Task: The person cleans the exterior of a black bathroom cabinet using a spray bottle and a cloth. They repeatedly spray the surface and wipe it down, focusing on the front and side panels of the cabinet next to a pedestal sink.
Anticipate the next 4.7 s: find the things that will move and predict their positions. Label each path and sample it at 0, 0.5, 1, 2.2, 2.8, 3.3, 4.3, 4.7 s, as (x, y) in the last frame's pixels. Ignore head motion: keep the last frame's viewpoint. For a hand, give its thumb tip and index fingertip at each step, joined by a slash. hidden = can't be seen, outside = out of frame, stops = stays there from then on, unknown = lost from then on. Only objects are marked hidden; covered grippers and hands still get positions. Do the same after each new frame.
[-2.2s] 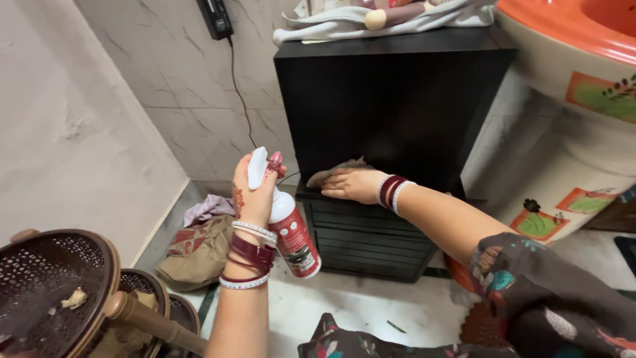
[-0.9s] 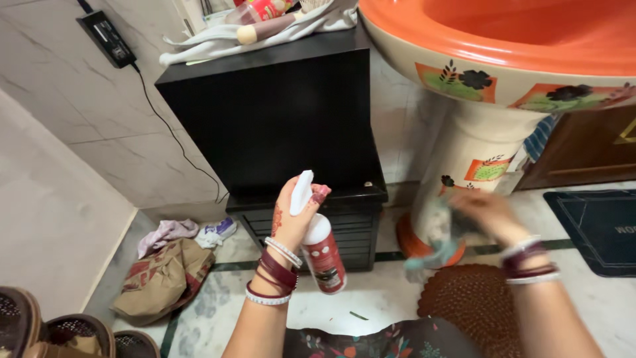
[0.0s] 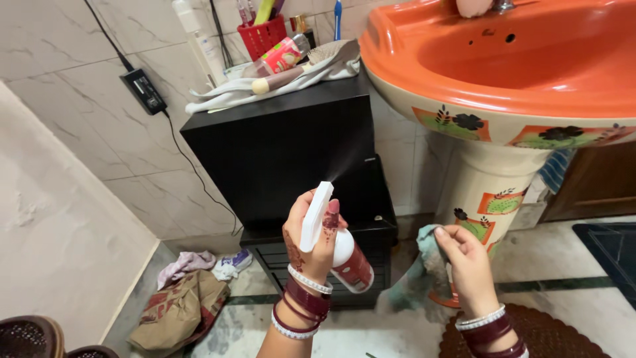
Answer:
red and white spray bottle: (344, 254) (331, 261) (293, 269) (284, 205) (277, 199) (284, 202) (284, 219) (296, 275)
grey-green cleaning cloth: (419, 271) (412, 264) (299, 176) (355, 191) (364, 192) (380, 219) (334, 156) (363, 206)
left hand: (334, 205)/(327, 191) (329, 203)/(303, 183) (273, 221)/(249, 198) (293, 163)/(290, 144) (281, 155)/(282, 144) (285, 154)/(285, 139) (288, 179)/(285, 167) (294, 237)/(293, 228)
right hand: (442, 232)/(433, 233) (436, 231)/(429, 230) (304, 193)/(296, 175) (356, 182)/(382, 175) (362, 192)/(376, 183) (398, 212)/(402, 213) (352, 189)/(327, 172) (393, 216)/(373, 214)

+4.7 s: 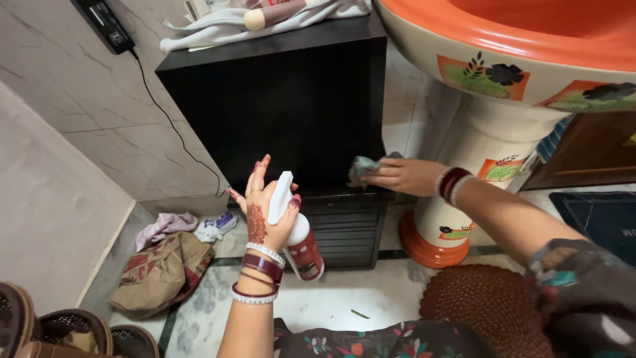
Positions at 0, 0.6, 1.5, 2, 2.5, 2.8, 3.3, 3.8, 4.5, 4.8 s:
red and white spray bottle: (299, 239) (297, 239) (267, 252) (255, 249) (247, 257) (243, 256) (228, 261) (232, 270) (267, 255) (311, 240)
grey-green cleaning cloth: (366, 169) (344, 49) (346, 148) (315, 54) (327, 173) (246, 110) (242, 44) (228, 157) (332, 182) (392, 182)
left hand: (297, 200)/(296, 189) (293, 202)/(290, 192) (261, 210)/(256, 200) (246, 212)/(239, 199) (235, 219)/(225, 202) (229, 219)/(219, 202) (212, 228)/(204, 211) (217, 239)/(209, 224) (257, 219)/(256, 208) (317, 200)/(315, 191)
right hand: (396, 180)/(375, 177) (349, 76)/(345, 30) (366, 161)/(356, 151) (286, 106)/(272, 70) (342, 191)/(321, 187) (273, 124)/(252, 117) (230, 89)/(195, 57) (239, 186)/(215, 175) (339, 211)/(319, 189) (402, 205)/(386, 186)

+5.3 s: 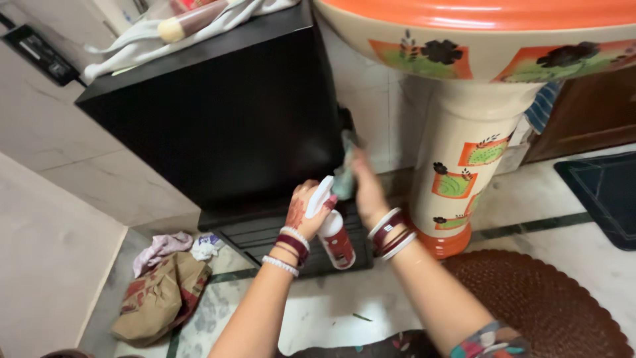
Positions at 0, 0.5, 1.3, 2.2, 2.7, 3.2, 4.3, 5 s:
red and white spray bottle: (334, 234) (340, 230) (344, 235) (331, 158) (330, 154) (324, 163) (325, 157) (332, 156)
grey-green cleaning cloth: (346, 167) (346, 152) (339, 125) (312, 45) (312, 74) (338, 134) (375, 164) (345, 120)
left hand: (333, 199)/(329, 190) (334, 199)/(329, 192) (334, 202)/(334, 199) (340, 98)/(308, 25) (330, 96)/(309, 27) (328, 101)/(313, 36) (326, 93)/(310, 27) (334, 90)/(307, 28)
right hand: (359, 161)/(351, 146) (347, 163)/(346, 138) (346, 78)/(335, 46) (325, 47)/(319, 10) (309, 73)/(314, 44) (328, 95)/(325, 86) (376, 145)/(369, 132) (346, 157)/(338, 135)

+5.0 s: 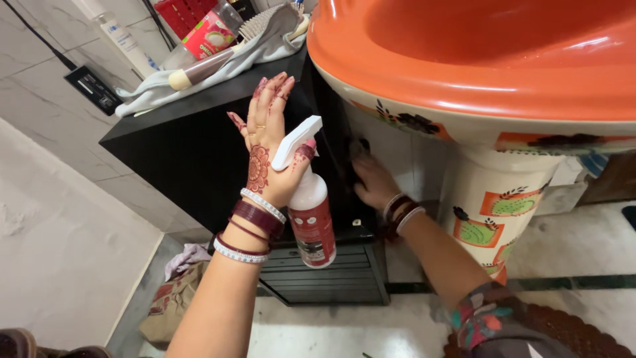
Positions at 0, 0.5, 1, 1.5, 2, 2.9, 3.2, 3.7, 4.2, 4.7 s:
red and white spray bottle: (310, 209) (312, 198) (316, 201) (319, 199) (313, 200) (309, 206) (301, 215) (301, 213) (307, 208) (305, 206)
grey-green cleaning cloth: (358, 151) (373, 184) (361, 145) (359, 148) (395, 177) (357, 133) (336, 127) (337, 169) (351, 197) (379, 194)
left hand: (315, 143)/(290, 83) (316, 137)/(292, 82) (318, 137)/(294, 81) (319, 139)/(295, 81) (315, 138)/(292, 77) (314, 139)/(294, 79) (309, 141)/(294, 78) (308, 140)/(289, 76) (306, 137)/(290, 74) (302, 134)/(291, 74)
right hand: (357, 188)/(350, 165) (363, 175)/(352, 160) (365, 175)/(358, 173) (364, 176)/(360, 176) (400, 161)/(396, 161) (361, 125)/(376, 108) (351, 138)/(333, 105) (337, 186)/(344, 156) (353, 207)/(354, 187) (376, 191)/(383, 186)

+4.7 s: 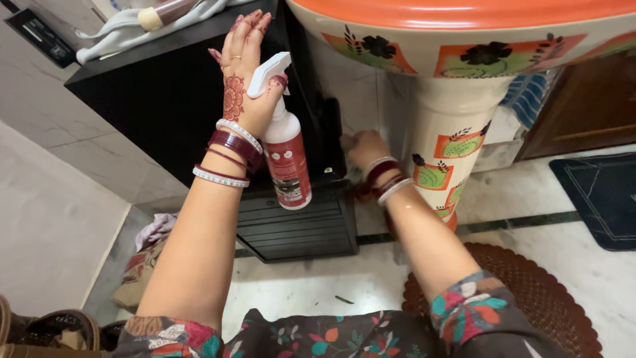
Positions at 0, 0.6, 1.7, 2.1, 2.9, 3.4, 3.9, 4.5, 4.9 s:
red and white spray bottle: (284, 149) (288, 150) (295, 144) (294, 145) (287, 149) (279, 159) (277, 161) (273, 165) (246, 166)
grey-green cleaning cloth: (349, 151) (332, 136) (335, 135) (342, 133) (304, 64) (297, 42) (297, 44) (327, 122) (307, 71)
left hand: (279, 80)/(268, 19) (283, 84)/(273, 18) (288, 82)/(274, 20) (293, 83)/(275, 19) (289, 83)/(273, 19) (280, 88)/(273, 24) (281, 88)/(273, 24) (278, 88)/(272, 24) (241, 96)/(215, 16)
right hand: (346, 147)/(352, 144) (331, 143)/(331, 130) (336, 139)/(338, 129) (348, 137)/(341, 121) (316, 88)/(311, 58) (307, 74)/(296, 33) (306, 72)/(302, 32) (338, 118)/(327, 101) (324, 97)/(318, 57)

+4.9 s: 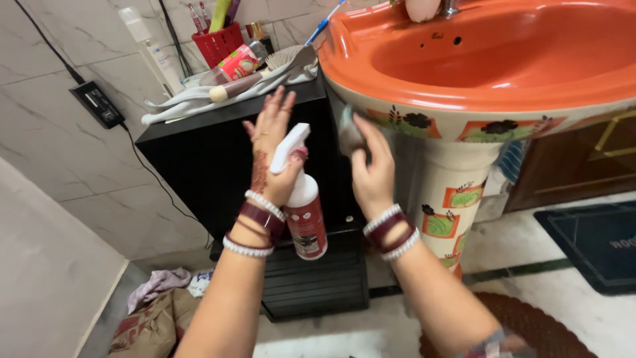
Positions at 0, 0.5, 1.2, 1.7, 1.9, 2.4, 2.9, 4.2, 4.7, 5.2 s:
red and white spray bottle: (303, 207) (292, 248) (290, 265) (291, 270) (289, 270) (285, 271) (274, 282) (266, 314) (233, 301) (204, 268)
grey-green cleaning cloth: (348, 132) (326, 134) (331, 114) (306, 122) (305, 104) (317, 178) (356, 189) (265, 259) (290, 166) (187, 156)
left hand: (302, 151)/(289, 95) (287, 189)/(272, 129) (281, 213)/(266, 159) (282, 222)/(269, 177) (280, 224)/(265, 180) (275, 228)/(262, 186) (263, 238)/(249, 197) (240, 262)/(233, 237) (209, 253)/(195, 221) (178, 230)/(150, 197)
right hand: (361, 152)/(357, 123) (326, 140)/(336, 120) (328, 126)/(339, 109) (323, 143)/(304, 124) (315, 128)/(284, 110) (328, 203)/(296, 199) (368, 211)/(346, 211) (268, 241)/(268, 234) (305, 168)/(297, 147) (205, 165)/(182, 153)

